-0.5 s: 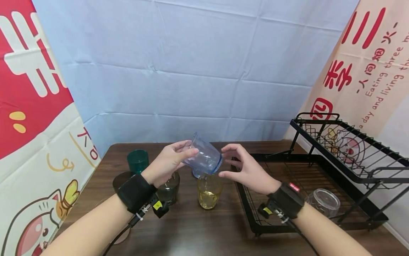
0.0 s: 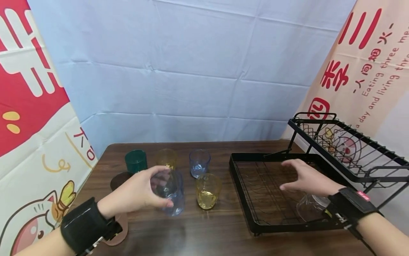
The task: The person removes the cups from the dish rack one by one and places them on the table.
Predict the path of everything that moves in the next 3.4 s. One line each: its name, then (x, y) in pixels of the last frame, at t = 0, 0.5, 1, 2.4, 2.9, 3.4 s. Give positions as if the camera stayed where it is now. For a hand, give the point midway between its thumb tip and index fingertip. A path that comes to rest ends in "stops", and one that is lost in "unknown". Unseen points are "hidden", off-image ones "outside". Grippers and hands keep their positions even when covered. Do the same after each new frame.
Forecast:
translucent blue cup: (171, 193) (164, 216) (162, 220) (159, 223) stops
clear colorless cup: (314, 206) (314, 206) (314, 206) hidden (260, 171) hidden
left hand: (177, 184) (170, 211) (166, 220) (186, 180) (203, 168) unknown
right hand: (284, 175) (308, 181) (311, 182) unknown

